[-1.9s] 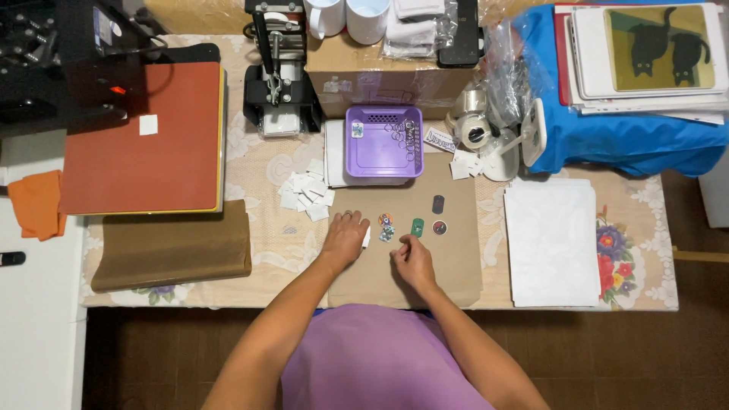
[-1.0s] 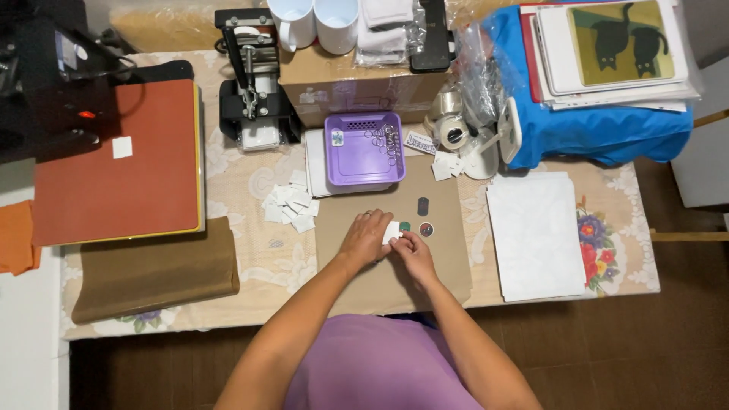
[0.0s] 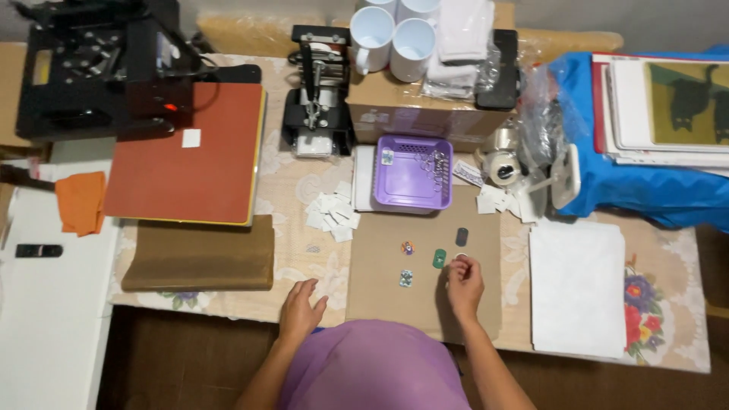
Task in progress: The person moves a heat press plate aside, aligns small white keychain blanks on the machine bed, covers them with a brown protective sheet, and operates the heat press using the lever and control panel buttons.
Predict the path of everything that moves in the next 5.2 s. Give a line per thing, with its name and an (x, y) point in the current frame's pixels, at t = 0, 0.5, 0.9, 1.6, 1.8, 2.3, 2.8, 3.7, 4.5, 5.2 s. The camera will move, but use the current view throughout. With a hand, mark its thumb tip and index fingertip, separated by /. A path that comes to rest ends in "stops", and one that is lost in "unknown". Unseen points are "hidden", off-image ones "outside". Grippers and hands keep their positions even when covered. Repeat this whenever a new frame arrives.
white taped transfer paper square: (191, 138) (191, 138) (191, 138) (277, 224) (319, 253) (369, 295) (371, 294) (373, 247) (382, 239) (385, 248)
left hand: (326, 297)/(317, 281) (253, 230)/(248, 225) (202, 155)/(183, 150) (277, 234)/(263, 220) (315, 272)/(304, 252) (363, 306)/(363, 282) (368, 304)/(371, 283) (368, 255)/(370, 238) (370, 259)/(371, 230) (367, 271)/(380, 233)
right hand: (459, 269)/(459, 258) (328, 265)/(328, 262) (224, 255)/(225, 247) (301, 235)/(311, 231) (333, 255)/(340, 246) (380, 296)/(380, 285) (379, 301)/(380, 298) (385, 256)/(387, 251) (396, 247)/(396, 241) (391, 256)/(402, 258)

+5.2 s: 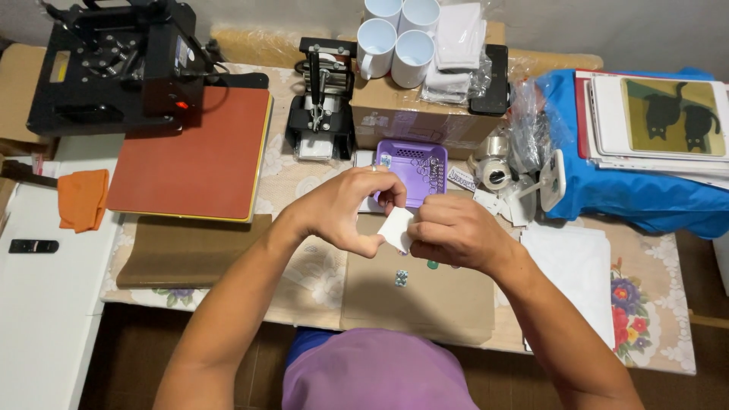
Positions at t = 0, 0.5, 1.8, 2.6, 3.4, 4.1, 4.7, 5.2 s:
white taped transfer paper square: (396, 229) (401, 227) (416, 218) (400, 232) hidden hidden hidden hidden
round yellow patterned keychain: hidden hidden hidden (449, 266) (437, 285) (423, 241) stops
left hand: (380, 248)/(393, 212) (385, 247)/(397, 210) (401, 242)/(409, 203) (386, 249)/(387, 223) (414, 231)/(412, 214) (334, 302)/(336, 290) (357, 293)/(361, 285) (404, 292)/(392, 270)
right hand: (402, 235)/(414, 238) (405, 236)/(421, 238) (458, 215)/(444, 209) (446, 271)/(449, 256) (438, 286)/(445, 278) (420, 250)/(433, 242) (424, 273)/(436, 258) (423, 280)/(436, 261)

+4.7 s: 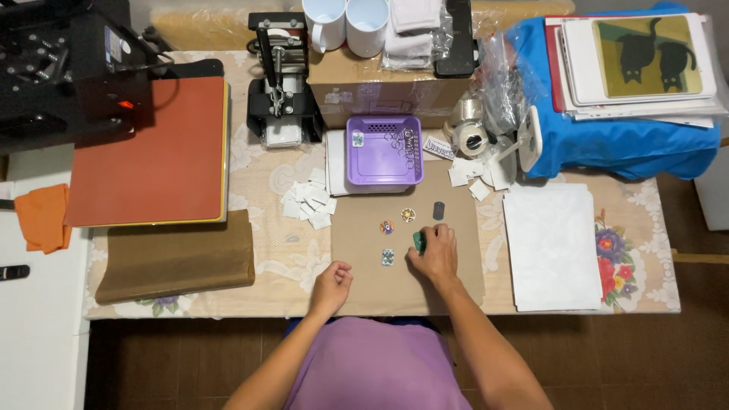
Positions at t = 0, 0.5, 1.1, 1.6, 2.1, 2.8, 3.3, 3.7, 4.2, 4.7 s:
white square keychain blank: hidden hidden hidden hidden hidden hidden (320, 223) (251, 236) (183, 201) (200, 171)
blue-white patterned rectangular keychain: (387, 257) (388, 257) (395, 244) stops
left hand: (346, 278)/(349, 270) (393, 271)/(379, 251) (343, 232)/(341, 229) (280, 274)/(279, 272) (296, 291)/(294, 289) (254, 289)/(254, 290) (232, 280)/(234, 277) (222, 247)/(226, 239) (178, 199)/(182, 199) (193, 158)/(201, 159)
right hand: (412, 249)/(422, 233) (411, 257)/(423, 236) (369, 286)/(380, 259) (313, 307)/(327, 267) (335, 309)/(338, 269) (307, 228)/(324, 216) (311, 229)/(319, 224) (239, 241)/(248, 232) (167, 208)/(176, 197) (163, 198)/(174, 200)

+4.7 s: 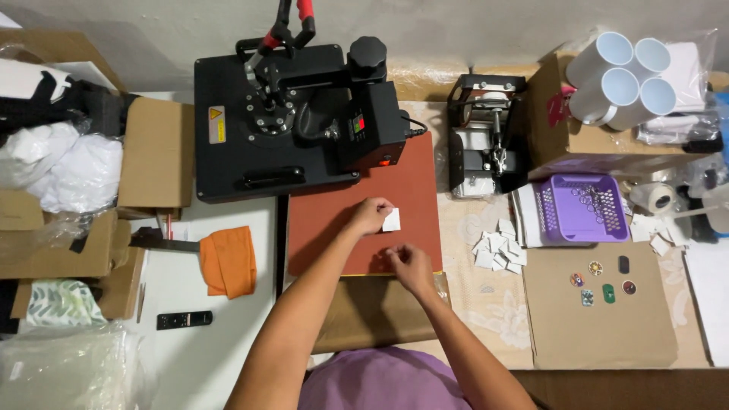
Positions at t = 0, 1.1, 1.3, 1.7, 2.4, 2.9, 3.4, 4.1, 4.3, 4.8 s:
white square keychain blank: hidden (480, 256) (470, 253) (419, 247) (342, 225) stops
white square keychain blank: hidden hidden hidden hidden hidden (506, 264) (513, 268) (395, 205) (373, 194) (371, 195)
left hand: (392, 208)/(394, 208) (434, 306)/(431, 297) (436, 294)/(433, 287) (409, 257)/(406, 253) (337, 231)/(335, 231) (365, 263)/(360, 265) (414, 292)/(409, 294) (384, 295)/(380, 297) (368, 299)/(365, 306) (352, 289)/(349, 296)
right hand: (386, 251)/(390, 252) (474, 262)/(486, 263) (466, 256)/(473, 257) (423, 258)/(426, 253) (500, 271)/(510, 266) (501, 265)/(513, 262) (513, 278)/(518, 269) (399, 210)/(406, 200) (378, 199)/(383, 192) (378, 203)/(380, 192)

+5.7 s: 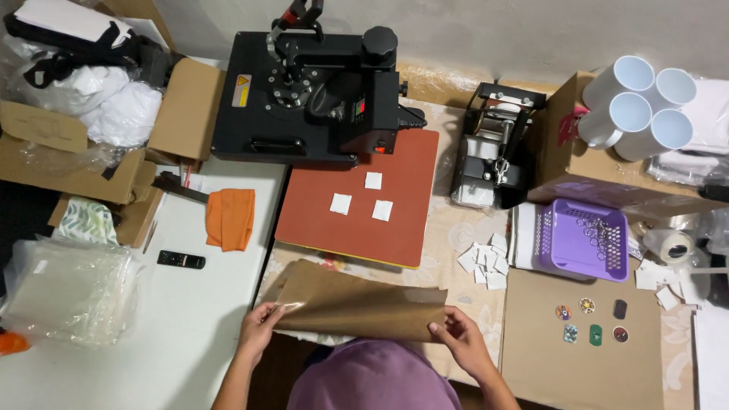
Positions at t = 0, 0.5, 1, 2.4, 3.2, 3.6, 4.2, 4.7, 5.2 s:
black heat press upper plate with lever: (292, 98) (292, 98) (292, 98) (292, 98) (292, 98) (294, 128) (355, 183) (359, 185) (361, 186)
brown protective sheet: (360, 305) (355, 277) (359, 219) (357, 206) (352, 266) stops
left hand: (283, 307)/(284, 309) (272, 250)/(273, 252) (285, 220)/(287, 221) (294, 184)/(284, 174) (265, 163)/(269, 146) (312, 195)/(295, 171) (290, 176)/(276, 154) (289, 180)/(276, 171) (292, 181)/(278, 170)
right hand: (432, 325)/(429, 316) (440, 256)/(442, 233) (433, 229)/(441, 209) (433, 185)/(434, 181) (336, 294)/(336, 290) (359, 263)/(363, 256) (415, 209)/(437, 188) (417, 170)/(432, 142) (423, 147)/(430, 106)

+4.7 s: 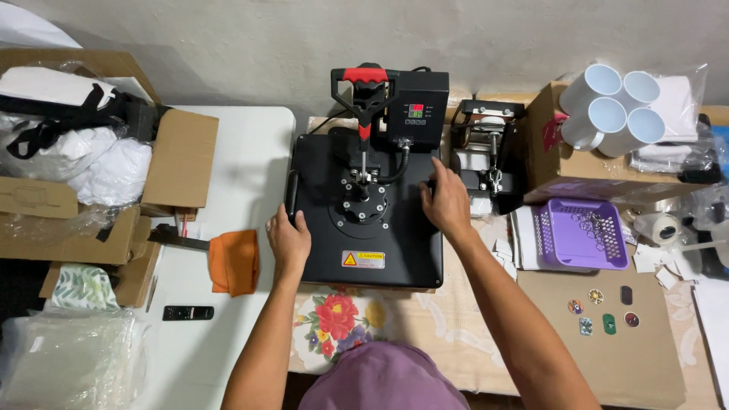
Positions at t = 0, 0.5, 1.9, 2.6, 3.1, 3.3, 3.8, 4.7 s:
black heat press upper plate with lever: (364, 208) (367, 208) (365, 211) (374, 214) (382, 213) (384, 211) (384, 211) (368, 213)
left hand: (297, 212)/(282, 205) (300, 214)/(284, 204) (403, 77)/(379, 86) (404, 77)/(380, 87) (393, 80)/(371, 89) (392, 82)/(372, 91) (392, 81)/(371, 89) (402, 78)/(380, 84)
right hand: (421, 187)/(433, 159) (422, 163)/(424, 125) (427, 198)/(445, 181) (662, 166)/(667, 170) (677, 117)/(698, 104) (655, 123)/(674, 110) (652, 127)/(665, 114) (423, 210)/(442, 192)

